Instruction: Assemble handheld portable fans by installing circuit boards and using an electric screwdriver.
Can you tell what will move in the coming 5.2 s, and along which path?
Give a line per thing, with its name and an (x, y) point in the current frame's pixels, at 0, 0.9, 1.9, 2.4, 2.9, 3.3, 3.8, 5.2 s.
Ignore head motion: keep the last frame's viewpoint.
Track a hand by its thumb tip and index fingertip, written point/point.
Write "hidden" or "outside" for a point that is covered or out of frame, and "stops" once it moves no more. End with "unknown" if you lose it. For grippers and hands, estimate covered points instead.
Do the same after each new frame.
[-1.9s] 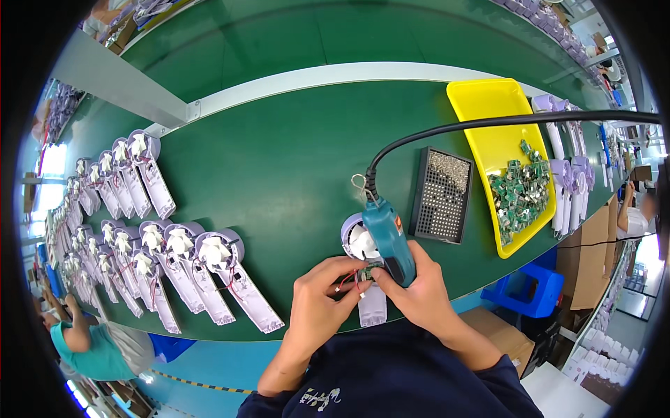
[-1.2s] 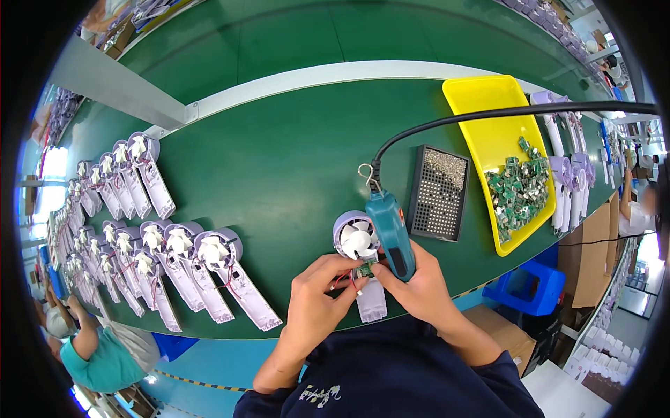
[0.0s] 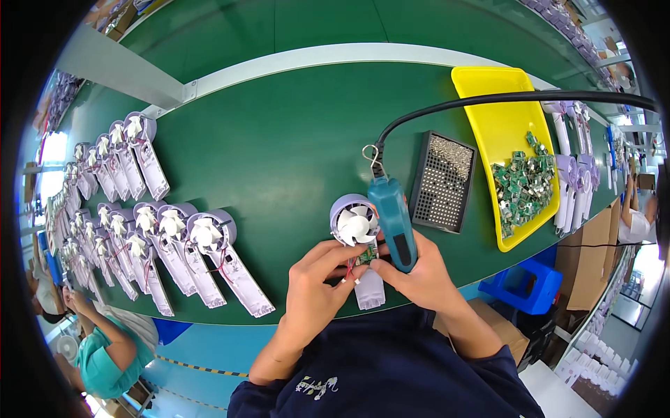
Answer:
teal electric screwdriver: (394, 223) (608, 247) (565, 195) (578, 214) (537, 249) (519, 269) (487, 124) (441, 125)
lilac handheld fan housing: (361, 249) (413, 221) (440, 179) (404, 189) (374, 204) (375, 203) (380, 196) (469, 143)
small green circuit board: (366, 255) (373, 219) (381, 208) (388, 204) (397, 202) (399, 201) (386, 190) (389, 167)
left hand: (361, 268)/(361, 246) (369, 232)/(369, 210) (378, 221)/(376, 197) (382, 219)/(383, 194) (393, 214)/(391, 190) (394, 211)/(393, 189) (385, 207)/(379, 173) unknown
right hand: (375, 263)/(380, 241) (609, 314)/(625, 188) (569, 234)/(519, 169) (584, 253)/(544, 185) (543, 291)/(472, 218) (517, 296)/(455, 228) (445, 163)/(435, 146) (408, 180)/(406, 164)

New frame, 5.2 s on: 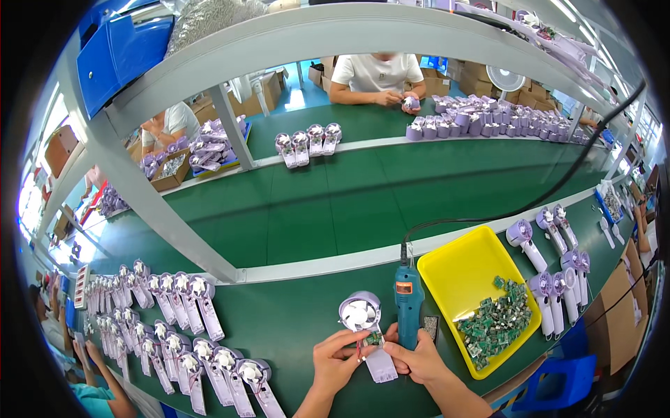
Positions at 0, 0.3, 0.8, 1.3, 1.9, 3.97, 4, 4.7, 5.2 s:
teal electric screwdriver: (408, 305) (407, 309) (408, 307) (418, 303) (439, 312) (492, 313) (486, 316) (529, 261) (496, 254)
lilac handheld fan housing: (370, 335) (369, 336) (369, 335) (362, 333) (360, 254) (353, 142) stops
lilac handheld fan housing: (262, 391) (262, 391) (262, 391) (262, 391) (262, 391) (262, 391) (262, 391) (263, 386) (311, 378)
small green circuit board: (373, 339) (371, 341) (371, 339) (360, 331) (355, 255) hidden hidden hidden hidden
right hand: (385, 346)/(386, 335) (384, 347)/(386, 338) (384, 347)/(389, 338) (391, 334)/(395, 329) (410, 337)/(411, 332) (513, 333)/(452, 341) (515, 336)/(452, 342) (516, 290)/(519, 283) (498, 279)/(510, 258)

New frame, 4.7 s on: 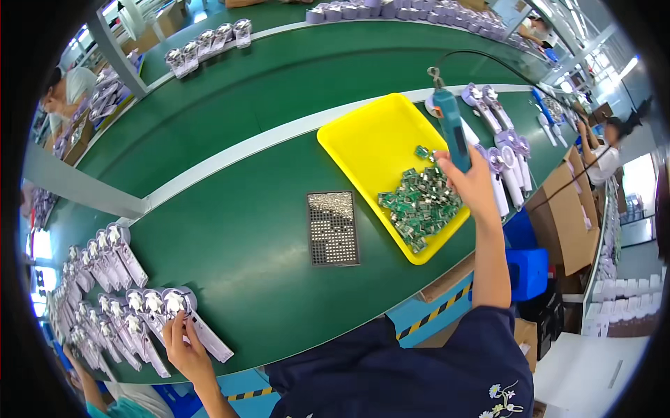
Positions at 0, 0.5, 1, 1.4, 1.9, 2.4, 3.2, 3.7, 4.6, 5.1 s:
teal electric screwdriver: (452, 130) (414, 128) (403, 141) (294, 230) (302, 268) (307, 270) (323, 265) (341, 276) (299, 235) (279, 263)
lilac handheld fan housing: (196, 322) (237, 296) (253, 284) (242, 280) (235, 278) (235, 278) (235, 278) (235, 278) (245, 281) (241, 290)
small green circuit board: hidden hidden (394, 179) (275, 292) (282, 326) (287, 328) (292, 323) (310, 328) (284, 277) (271, 294)
left hand: (187, 323)/(181, 313) (234, 307)/(231, 305) (254, 294)/(253, 288) (258, 313)/(227, 282) (283, 331)/(273, 308) (286, 331)/(281, 313) (285, 330)/(287, 310) (296, 328)/(289, 317) (263, 292)/(248, 275) (243, 295)/(237, 290)
right hand: (441, 162)/(444, 155) (420, 155)/(431, 133) (400, 181)/(406, 170) (279, 294)/(278, 268) (287, 329)/(284, 297) (293, 333)/(288, 302) (302, 327)/(301, 295) (318, 327)/(310, 305) (289, 290)/(287, 264) (278, 306)/(277, 285)

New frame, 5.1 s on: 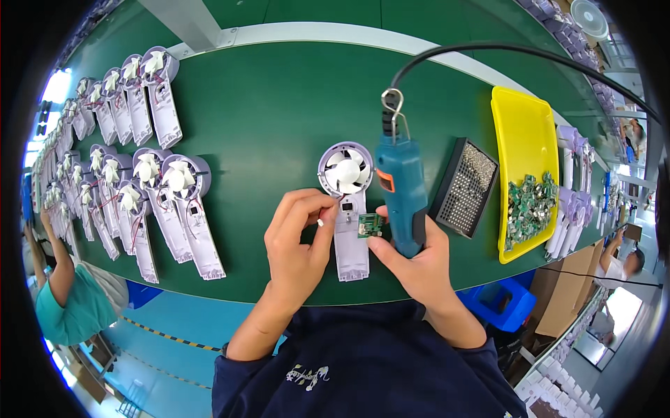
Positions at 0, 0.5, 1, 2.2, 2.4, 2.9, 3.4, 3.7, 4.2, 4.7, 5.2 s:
teal electric screwdriver: (402, 194) (377, 186) (395, 169) (396, 172) (392, 172) (388, 163) (374, 165) (586, 226) (567, 219) (563, 211) (558, 229)
lilac handheld fan housing: (349, 209) (347, 209) (350, 208) (351, 206) (349, 208) (349, 207) (351, 210) (383, 190) (422, 171) stops
small green circuit board: (370, 225) (355, 214) (354, 216) (355, 220) (352, 220) (350, 214) (344, 214) (377, 192) (412, 175) (416, 175) (418, 175)
left hand: (330, 209)/(329, 202) (335, 210)/(328, 202) (338, 212)/(329, 203) (337, 220)/(332, 210) (335, 220)/(337, 208) (343, 226)/(339, 205) (342, 225)/(344, 200) (372, 205)/(375, 180) (406, 185)/(415, 160) (407, 186)/(418, 161) (410, 187)/(421, 161)
right hand: (374, 243)/(381, 217) (361, 231)/(370, 201) (361, 214)/(378, 200) (357, 222)/(377, 200) (357, 221)/(375, 199) (357, 213)/(375, 195) (356, 210)/(380, 177) (578, 269)/(548, 195) (564, 250)/(531, 192) (562, 243)/(525, 184) (551, 256)/(515, 193)

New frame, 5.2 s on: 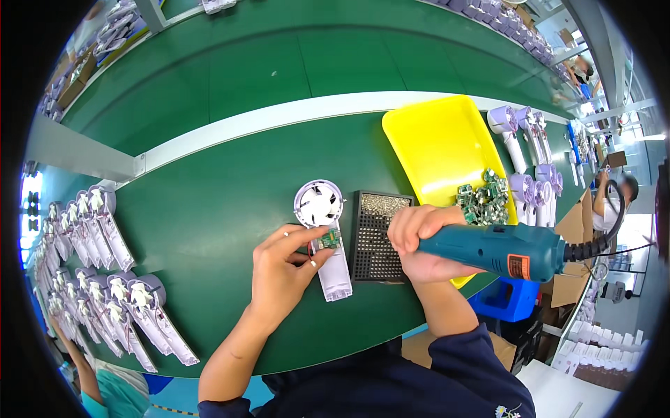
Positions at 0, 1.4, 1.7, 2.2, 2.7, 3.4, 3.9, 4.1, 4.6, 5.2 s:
teal electric screwdriver: (492, 249) (510, 220) (484, 207) (463, 192) (353, 186) (343, 186) (351, 186) (367, 185) (407, 172) (419, 166)
lilac handheld fan housing: (327, 238) (319, 238) (305, 235) (298, 226) (288, 238) (292, 238) (294, 231) (305, 217) (363, 173) (395, 145)
small green circuit board: (329, 239) (332, 233) (313, 228) (303, 219) (298, 230) (302, 227) (300, 226) (303, 220) (337, 187) (363, 171)
left hand: (325, 252)/(326, 226) (335, 242)/(332, 217) (309, 235)/(311, 214) (294, 229)/(297, 209) (290, 242)/(289, 221) (291, 236)/(291, 214) (295, 240)/(296, 217) (285, 231)/(288, 210) (303, 190)/(305, 188) (330, 169)/(332, 171)
right hand: (493, 280)/(424, 230) (525, 242)/(470, 210) (501, 231)/(441, 212) (488, 208)/(422, 204) (316, 249)/(325, 217) (317, 244)/(316, 223) (316, 242)/(322, 225) (319, 240)/(327, 221) (353, 206)/(365, 192) (376, 194)/(382, 186)

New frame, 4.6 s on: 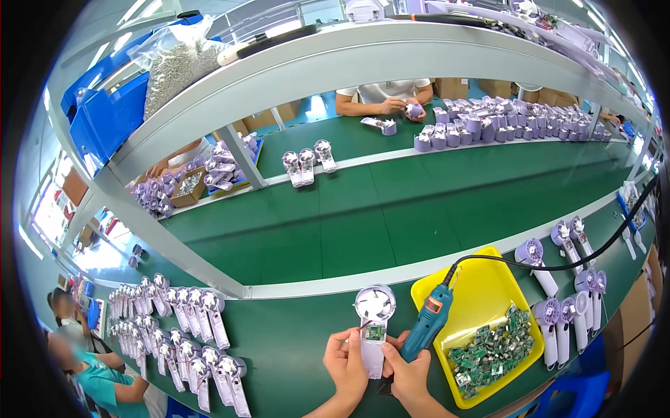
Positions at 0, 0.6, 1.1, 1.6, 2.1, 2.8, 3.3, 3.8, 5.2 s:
teal electric screwdriver: (427, 323) (439, 318) (471, 330) (463, 333) (468, 334) (533, 320) (517, 273) (481, 293) (344, 358)
lilac handheld fan housing: (374, 330) (397, 314) (351, 156) (340, 154) stops
lilac handheld fan housing: (237, 386) (237, 386) (237, 386) (237, 386) (235, 373) (246, 374) (316, 371) (327, 372) (322, 378)
small green circuit board: (375, 333) (394, 323) hidden hidden hidden hidden hidden hidden hidden
small green circuit board: hidden hidden hidden hidden hidden hidden hidden (464, 324) (318, 380)
left hand: (351, 333)/(354, 332) (370, 322)/(373, 323) (341, 153)/(342, 158) (350, 179)/(333, 168) (221, 358)/(216, 347) (253, 381)/(246, 367) (324, 382)/(320, 372) (340, 384)/(336, 373) (322, 389)/(311, 353)
right hand: (384, 346)/(395, 337) (401, 339)/(409, 333) (421, 348)/(429, 344) (413, 366)/(420, 357) (460, 338)/(445, 332) (511, 344)/(518, 330) (513, 302)/(529, 282) (464, 324)/(478, 316) (321, 386)/(328, 360)

